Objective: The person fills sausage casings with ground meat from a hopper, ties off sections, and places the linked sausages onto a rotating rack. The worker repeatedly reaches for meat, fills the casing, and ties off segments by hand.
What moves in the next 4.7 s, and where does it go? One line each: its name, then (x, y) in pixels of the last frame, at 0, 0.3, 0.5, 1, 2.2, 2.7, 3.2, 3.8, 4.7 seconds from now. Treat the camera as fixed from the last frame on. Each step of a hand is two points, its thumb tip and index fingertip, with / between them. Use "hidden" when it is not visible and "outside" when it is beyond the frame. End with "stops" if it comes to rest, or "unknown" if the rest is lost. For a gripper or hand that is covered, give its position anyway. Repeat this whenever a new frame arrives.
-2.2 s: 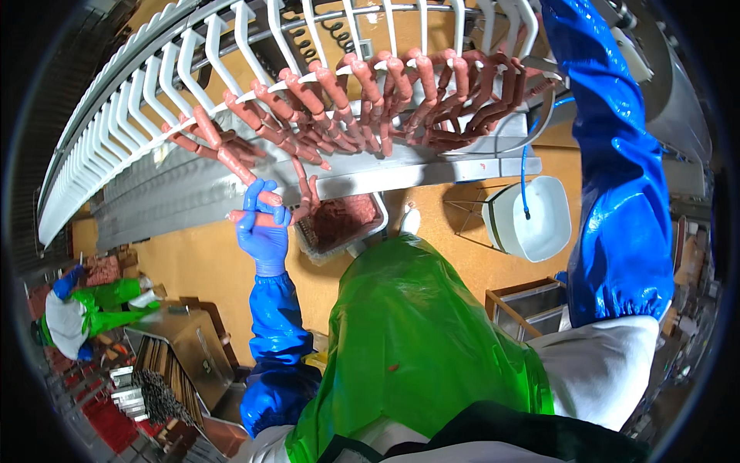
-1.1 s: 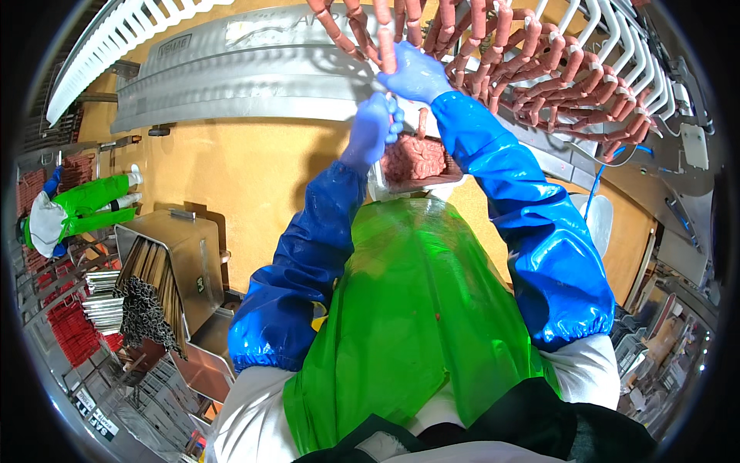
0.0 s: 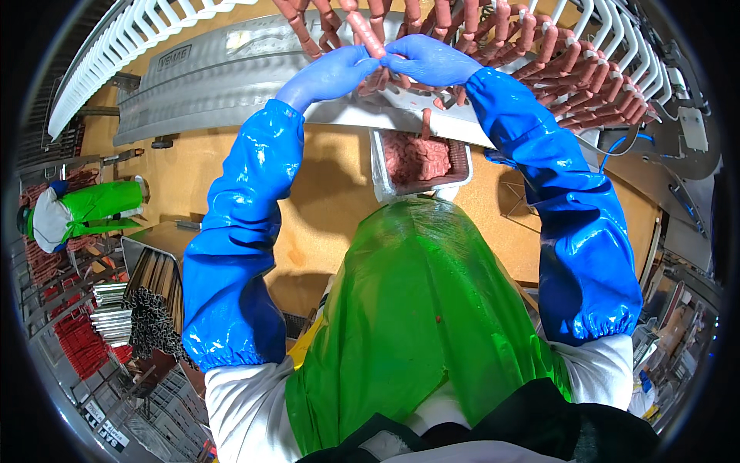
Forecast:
long chain of linked sausages: (486, 46) (462, 50) (461, 51) (454, 52) (432, 48) (431, 47) (427, 44) (426, 41) (418, 37)
left hand: (374, 67)/(373, 74) (354, 52)/(368, 56) (352, 63)/(362, 53) (313, 69)/(316, 59) (303, 63)/(307, 71) (262, 63)/(270, 62) (261, 61)/(271, 59) (261, 73)/(266, 72) (249, 76)/(258, 77)
right hand: (383, 60)/(390, 69) (361, 49)/(366, 69) (360, 53)/(359, 77) (400, 103)/(394, 90) (315, 62)/(317, 60) (322, 55)/(320, 55) (278, 58)/(283, 52) (268, 65)/(277, 59) (253, 75)/(260, 75)

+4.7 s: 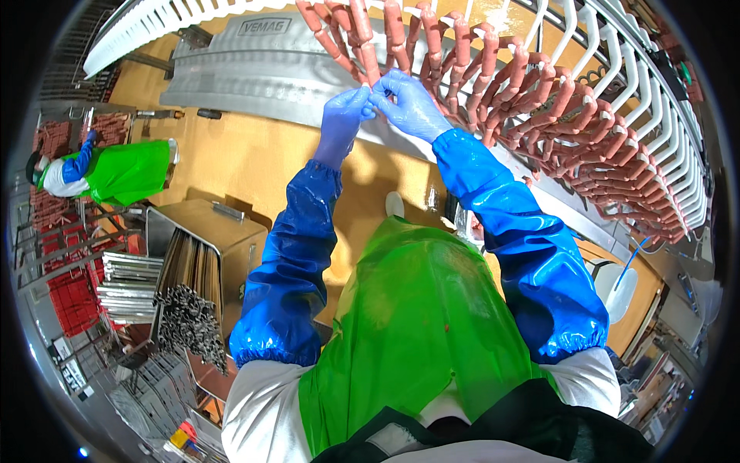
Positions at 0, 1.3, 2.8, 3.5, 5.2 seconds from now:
long chain of linked sausages: (509, 93) (499, 89) (509, 108) (579, 151) (550, 139)
left hand: (364, 93)/(371, 95) (340, 79)/(344, 79) (315, 84)/(316, 87) (501, 207)/(498, 202) (562, 215)/(556, 219)
right hand: (374, 95)/(378, 96) (343, 77)/(349, 74) (376, 79)/(374, 78) unknown

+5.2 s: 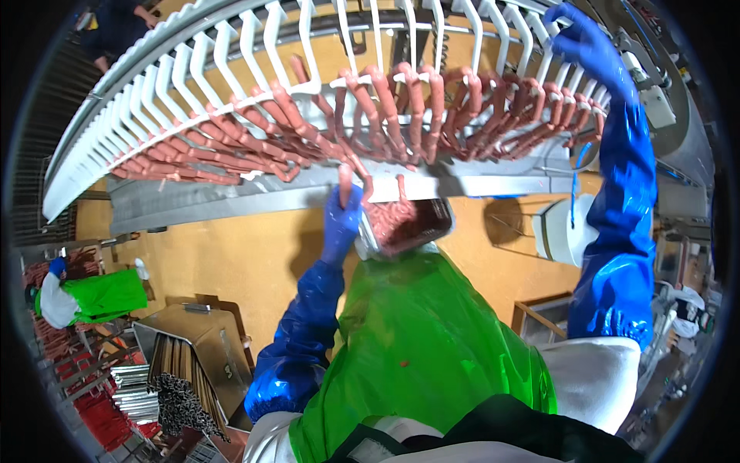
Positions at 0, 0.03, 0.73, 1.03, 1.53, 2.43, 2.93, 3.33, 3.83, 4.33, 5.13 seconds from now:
long chain of linked sausages: (358, 127) (356, 127) (338, 130) (339, 129) (339, 128) (352, 126) (339, 123) (360, 122) (377, 124) (377, 132) (374, 131)
left hand: (359, 192)/(360, 198) (363, 193)/(363, 199) (370, 126)/(353, 114) (393, 151)/(389, 138) (381, 209)/(376, 203) (412, 177)/(421, 187) (413, 154)/(411, 163) (408, 158)/(402, 152) (403, 186)/(389, 185) (387, 175)/(382, 168) (391, 175)/(384, 171)
right hand: (552, 50)/(544, 33) (564, 33)/(559, 18) (416, 163)/(411, 181) (402, 156)/(410, 174) (365, 157)/(385, 160) (392, 139)/(393, 129) (416, 152)/(411, 160) (414, 140)/(404, 150) (398, 175)/(397, 175) (397, 171)/(391, 166) (392, 170)/(391, 171)

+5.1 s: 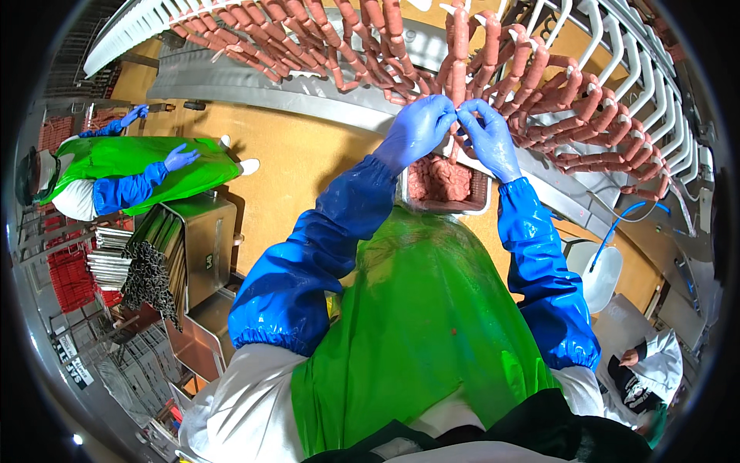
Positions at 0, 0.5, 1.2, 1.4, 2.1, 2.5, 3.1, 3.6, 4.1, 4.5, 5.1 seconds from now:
long chain of linked sausages: (451, 75) (440, 72) (429, 57) (450, 67) (466, 73) (443, 73) (447, 73) (501, 88) stops
short string of linked sausages: hidden hidden hidden hidden hidden hidden (436, 109) (458, 117) (569, 170) (569, 245) (540, 253)
small metal knife: hidden hidden hidden hidden hidden hidden (505, 112) (522, 152) (539, 202) (549, 247) hidden
left hand: (456, 119)/(451, 113) (439, 139)/(438, 143) (382, 65)/(385, 72) (408, 106)/(412, 104) (437, 123)/(445, 131) (433, 121)/(441, 129) (427, 124)/(437, 130) (421, 64)/(436, 68) (549, 205)/(550, 212) (557, 239)/(582, 233) (526, 224)/(526, 217)
right hand: (460, 114)/(457, 116) (450, 111)/(447, 100) outside (439, 17)/(432, 5) (662, 63)/(662, 65) (656, 77)/(650, 65) (533, 142)/(530, 138) (693, 113)/(694, 117) (529, 219)/(529, 180) (556, 237)/(550, 251) (550, 262)/(549, 278)

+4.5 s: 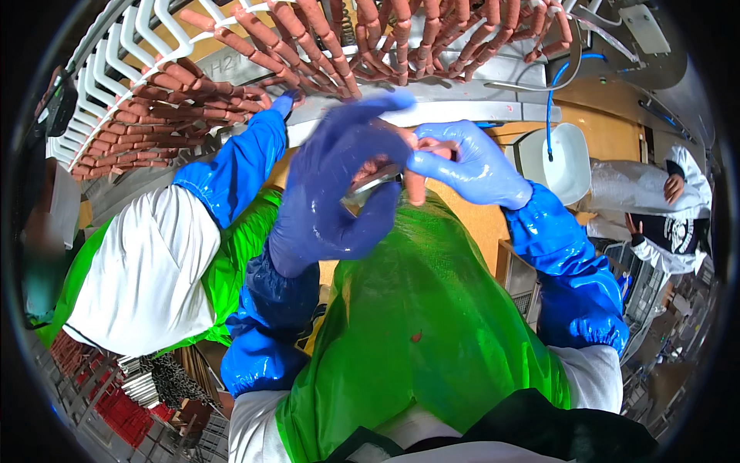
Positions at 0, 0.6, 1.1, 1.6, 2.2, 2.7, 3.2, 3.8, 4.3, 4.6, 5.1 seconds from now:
short string of linked sausages: (410, 162) (446, 183) (500, 160) (588, 298) (633, 349) (618, 336) stops
small metal knife: (372, 184) hidden hidden hidden hidden (542, 220) (535, 215) (528, 210) (529, 212) (520, 229) hidden
left hand: (386, 166)/(408, 139) (418, 156)/(414, 150) (408, 143)/(406, 139) (520, 241)/(510, 237) (590, 282)/(595, 274) (542, 231)/(540, 222) (534, 226)/(531, 219) (530, 220)/(526, 212) (529, 223)/(527, 215) (530, 227)/(527, 217) (518, 235)/(508, 226)
right hand: (410, 159)/(421, 176) (452, 183)/(466, 200) (579, 206)/(574, 195) (617, 300)/(609, 298) (619, 343)/(628, 338) (597, 325)/(599, 327) (603, 353)/(609, 358) (611, 354)/(614, 359) (613, 354)/(616, 359) (618, 348)/(621, 351) (615, 276)/(620, 269)

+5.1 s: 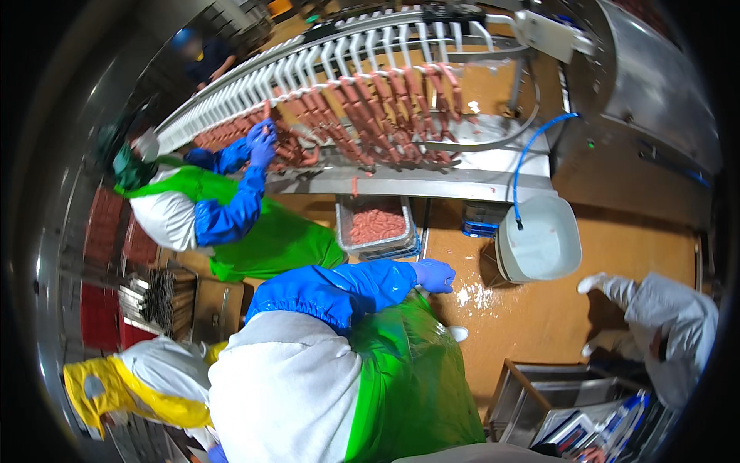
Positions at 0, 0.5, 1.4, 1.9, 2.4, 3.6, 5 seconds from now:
long chain of linked sausages: (353, 118) (353, 118) (342, 125) (344, 126) (335, 126) (327, 117) (360, 92)
left hand: (450, 292)/(445, 284) (423, 256)/(420, 252) (302, 108)/(306, 104) (278, 92)/(282, 95) (289, 93)/(291, 101) (297, 136)/(299, 133) (329, 106)/(334, 99)
right hand: (585, 366)/(598, 361) (530, 305)/(544, 290) (356, 193)/(362, 193) (326, 157)/(329, 150) (294, 103)/(297, 106) (291, 115)/(293, 126) (366, 152)/(366, 145)

